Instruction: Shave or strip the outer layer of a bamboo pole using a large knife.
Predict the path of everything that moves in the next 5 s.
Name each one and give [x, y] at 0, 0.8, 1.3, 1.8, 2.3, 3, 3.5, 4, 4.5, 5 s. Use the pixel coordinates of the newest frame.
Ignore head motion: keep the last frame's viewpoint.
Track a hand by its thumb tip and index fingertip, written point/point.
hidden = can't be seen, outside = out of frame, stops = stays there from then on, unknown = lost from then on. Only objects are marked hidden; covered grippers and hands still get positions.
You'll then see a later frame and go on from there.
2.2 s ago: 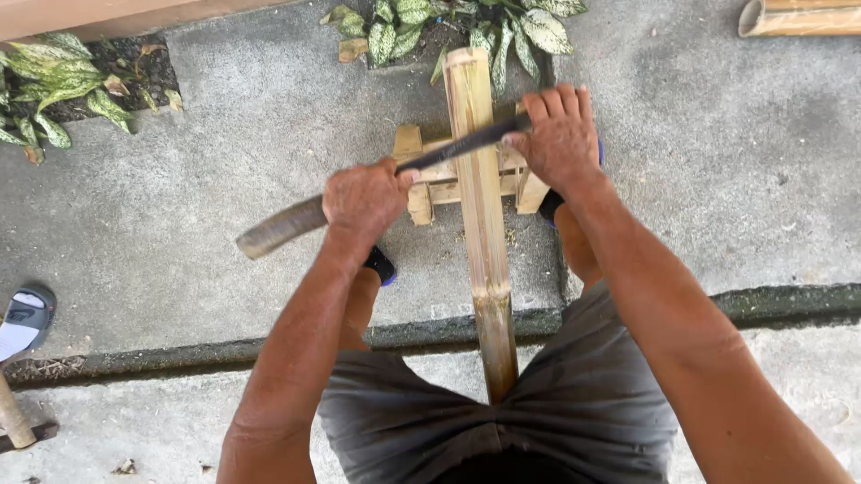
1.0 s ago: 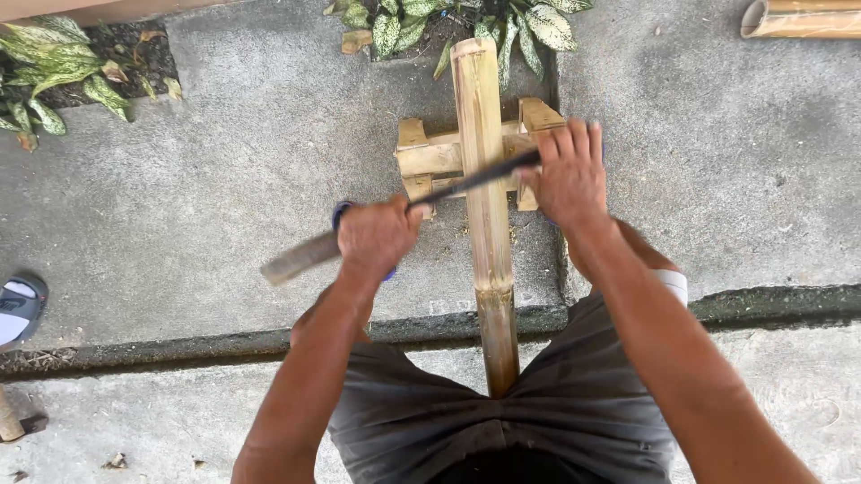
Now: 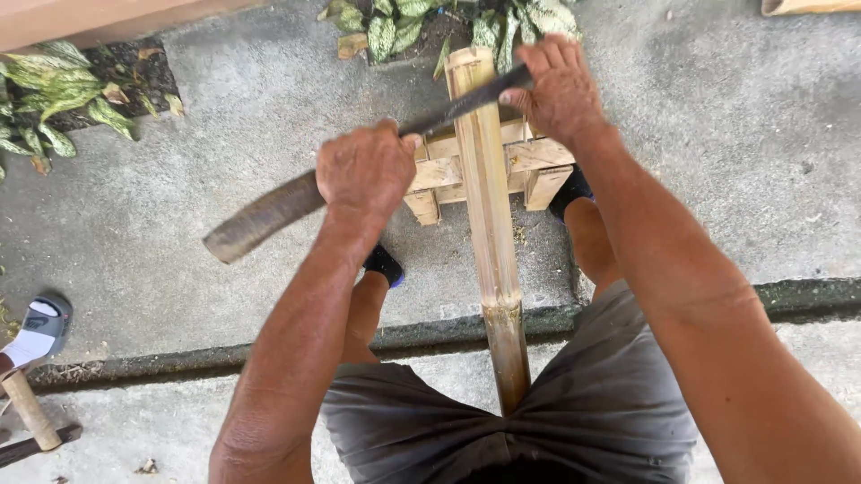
large knife with wooden handle: [404, 132] [426, 295] [418, 246] [418, 220] [417, 225] [432, 274] [434, 277] [428, 258] [435, 251] [439, 276]
left hand: [414, 139]/[385, 155] [436, 310]/[412, 313] [430, 258]/[402, 266] [427, 232]/[400, 238] [428, 237]/[401, 240] [442, 284]/[411, 289] [444, 292]/[420, 292] [444, 274]/[414, 280] [450, 267]/[422, 272] [448, 292]/[424, 297]
right hand: [499, 99]/[522, 48] [521, 263]/[545, 222] [513, 211]/[538, 165] [513, 187]/[540, 140] [519, 197]/[546, 152] [525, 247]/[556, 209] [529, 250]/[552, 212] [526, 229]/[548, 192] [528, 218]/[549, 181] [532, 250]/[554, 213]

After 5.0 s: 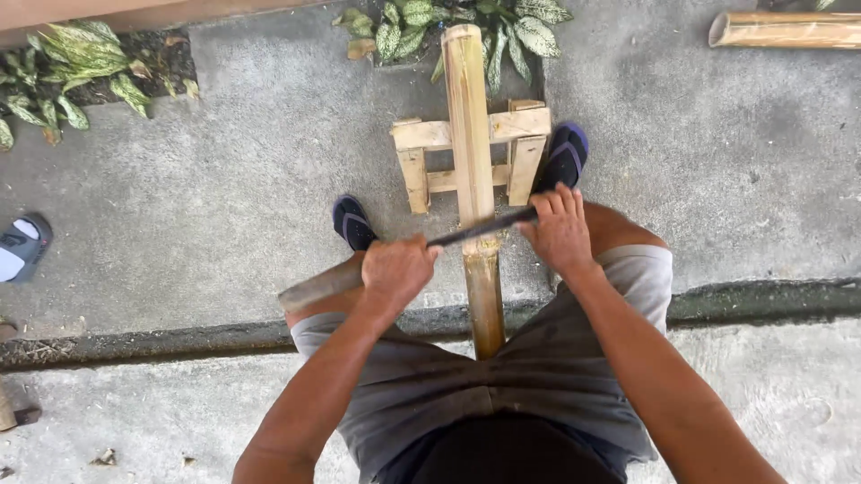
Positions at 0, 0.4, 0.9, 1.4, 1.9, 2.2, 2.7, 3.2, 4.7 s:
large knife with wooden handle: [432, 245] [438, 238] [437, 247] [434, 212] [442, 211] [443, 235] [445, 224] [450, 201] [454, 222]
left hand: [440, 252]/[417, 261] [448, 245]/[425, 251] [448, 254]/[422, 256] [439, 220]/[413, 232] [450, 217]/[425, 224] [448, 240]/[426, 244] [453, 230]/[429, 238] [462, 213]/[435, 221] [461, 234]/[436, 241]
right hand: [516, 227]/[536, 195] [521, 221]/[539, 189] [524, 234]/[544, 204] [523, 193]/[544, 170] [534, 191]/[561, 168] [532, 215]/[552, 190] [538, 203]/[556, 180] [542, 193]/[566, 171] [539, 212]/[558, 186]

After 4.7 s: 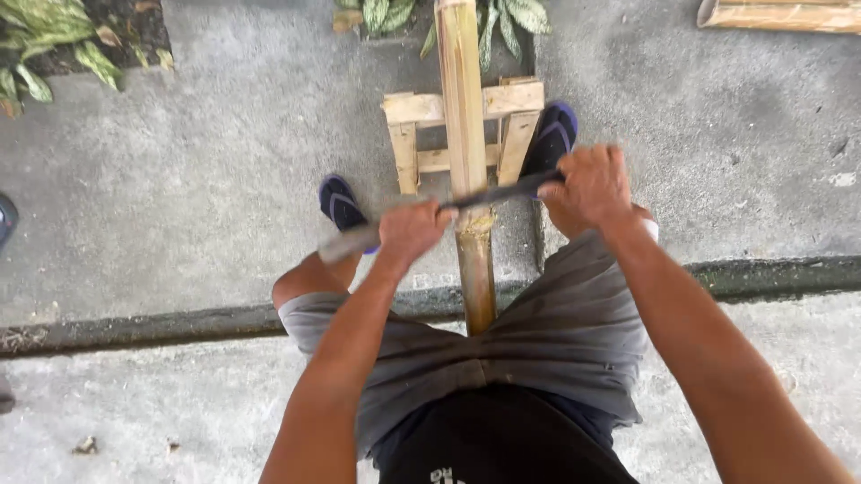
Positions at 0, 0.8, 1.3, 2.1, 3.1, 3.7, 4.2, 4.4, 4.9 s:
large knife with wooden handle: [451, 206] [445, 224] [448, 192] [444, 220] [445, 196] [461, 186] [467, 215] [464, 201] [457, 190]
left hand: [458, 217]/[432, 226] [454, 223]/[427, 231] [454, 203]/[431, 209] [447, 226]/[423, 228] [448, 203]/[427, 208] [464, 193]/[446, 195] [469, 223]/[450, 218] [471, 213]/[448, 209] [463, 199]/[444, 197]
right hand: [534, 195]/[552, 171] [533, 202]/[551, 183] [532, 176]/[555, 158] [534, 204]/[555, 180] [605, 200]/[627, 181] [629, 193]/[639, 193] stops

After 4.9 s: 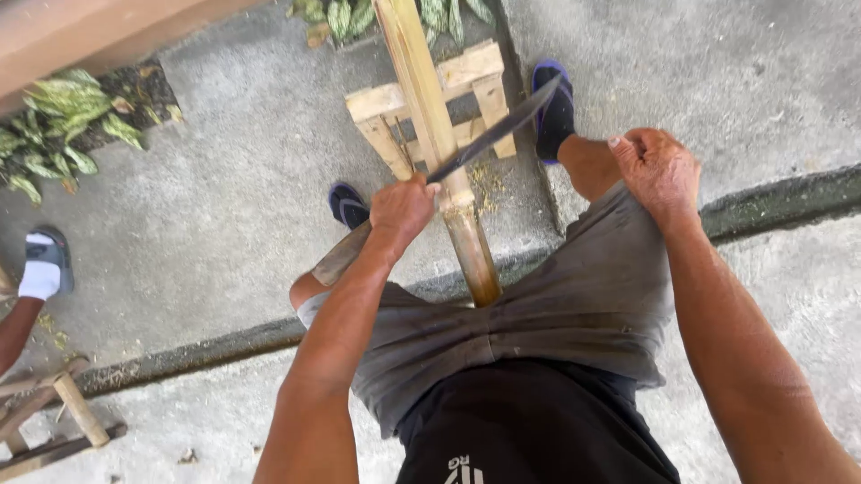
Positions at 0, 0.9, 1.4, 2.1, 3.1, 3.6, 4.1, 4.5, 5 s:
large knife with wooden handle: [432, 179] [446, 197] [425, 170] [452, 215] [439, 225] [429, 238] [427, 240] [418, 225] [368, 67]
left hand: [438, 187]/[422, 189] [439, 202]/[430, 207] [432, 183]/[418, 186] [449, 224]/[431, 223] [446, 234]/[429, 234] [421, 239]/[405, 260] [426, 253]/[404, 252] [417, 228]/[400, 245] [362, 70]/[344, 105]
right hand: [613, 143]/[629, 143] [607, 141]/[624, 142] [607, 140]/[623, 141] [600, 143]/[619, 142] [520, 202]/[529, 162] [521, 213]/[533, 181] [517, 220]/[535, 187] [505, 202]/[540, 179] [443, 30]/[479, 10]

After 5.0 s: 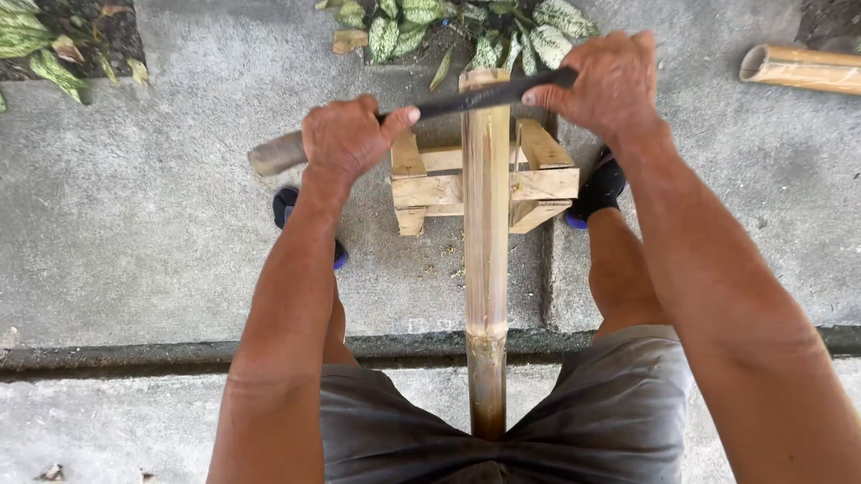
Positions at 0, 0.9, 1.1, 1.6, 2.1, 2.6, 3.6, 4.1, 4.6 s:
large knife with wooden handle: [420, 110] [419, 136] [415, 165] [418, 252] [414, 328] [409, 166] [407, 176] [410, 206] [427, 100]
left hand: [414, 118]/[372, 141] [411, 142]/[368, 160] [410, 174]/[368, 188] [412, 265]/[372, 271] [409, 334]/[378, 330] [405, 176]/[373, 196] [407, 190]/[371, 206] [413, 217]/[382, 229] [437, 110]/[398, 120]
right hand: [527, 102]/[571, 89] [532, 112]/[570, 85] [518, 148]/[567, 115] [520, 233]/[560, 209] [509, 326]/[548, 303] [508, 148]/[552, 126] [504, 157]/[552, 137] [513, 191]/[551, 176] [537, 100]/[574, 64]

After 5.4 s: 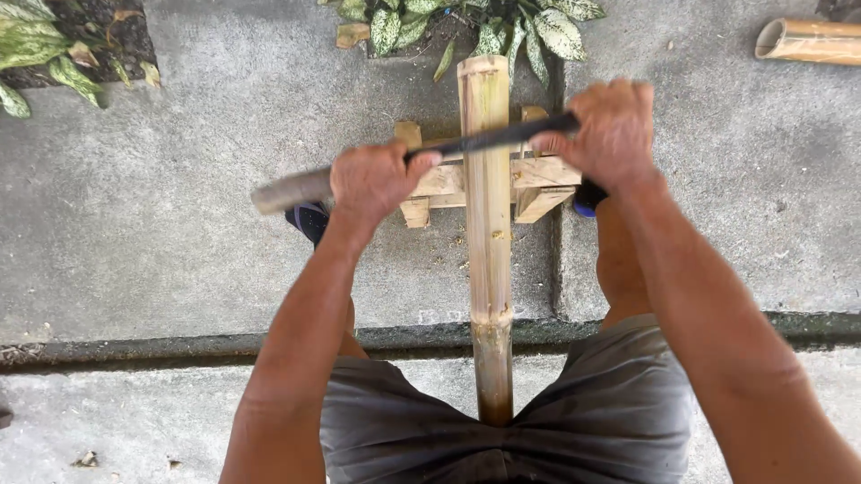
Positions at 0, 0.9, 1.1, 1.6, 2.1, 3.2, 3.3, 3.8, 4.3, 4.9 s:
large knife with wooden handle: [424, 153] [424, 103] [424, 115] [422, 187] [418, 140] [424, 292] [423, 290] [434, 241] [435, 290] [438, 274]
left hand: [437, 160]/[399, 180] [438, 109]/[399, 133] [441, 116]/[403, 134] [430, 198]/[397, 212] [429, 151]/[398, 161] [439, 304]/[406, 300] [438, 296]/[405, 290] [445, 251]/[411, 254] [451, 296]/[412, 294] [457, 288]/[422, 280]
right hand: [532, 141]/[581, 133] [537, 93]/[587, 73] [541, 103]/[583, 73] [519, 172]/[567, 154] [522, 123]/[570, 102] [519, 299]/[558, 278] [518, 294]/[557, 267] [528, 234]/[575, 210] [529, 292]/[568, 271] [537, 277]/[574, 246]

